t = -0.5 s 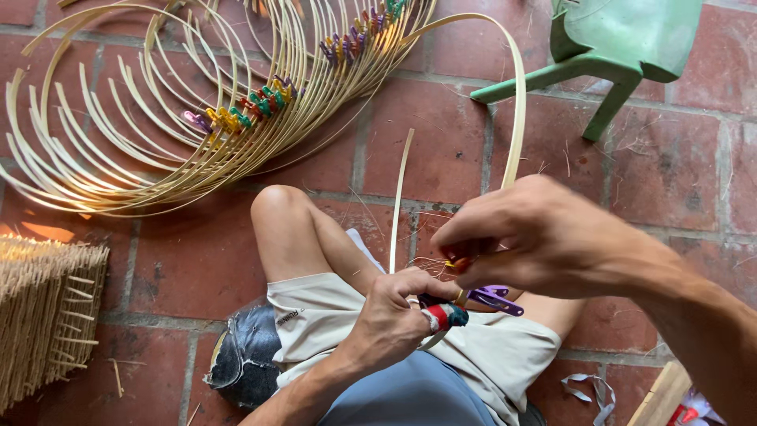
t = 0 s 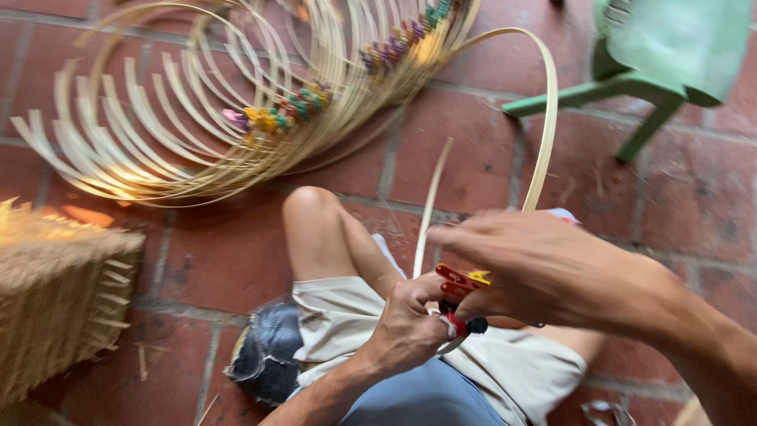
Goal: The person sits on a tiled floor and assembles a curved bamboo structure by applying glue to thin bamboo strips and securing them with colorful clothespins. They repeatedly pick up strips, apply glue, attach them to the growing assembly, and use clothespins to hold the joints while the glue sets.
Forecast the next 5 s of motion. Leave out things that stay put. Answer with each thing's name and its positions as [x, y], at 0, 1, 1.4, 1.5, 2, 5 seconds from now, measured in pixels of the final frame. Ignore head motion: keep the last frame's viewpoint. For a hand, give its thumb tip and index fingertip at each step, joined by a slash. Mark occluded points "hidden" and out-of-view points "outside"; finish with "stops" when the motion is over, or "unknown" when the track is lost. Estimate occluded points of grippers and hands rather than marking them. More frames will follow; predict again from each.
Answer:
curved bamboo strip: [549, 124] outside [81, 178] [99, 190] [134, 159] hidden
yellow clothespin: [479, 278] [482, 280] [478, 271] [480, 258] [511, 182] [511, 182]
red-orange clothespin: [454, 282] [189, 91] [234, 131] [227, 134] [215, 138] [215, 138]
left hand: [462, 318]/[474, 305] [200, 107]/[196, 108] [234, 152]/[243, 139] [230, 153]/[230, 152] [250, 195]/[244, 193] [273, 311]/[264, 295]
right hand: [478, 311]/[458, 254] [481, 287]/[487, 273] [472, 274]/[483, 264] [474, 259]/[486, 248] [598, 167]/[606, 168] [602, 383]/[640, 391]

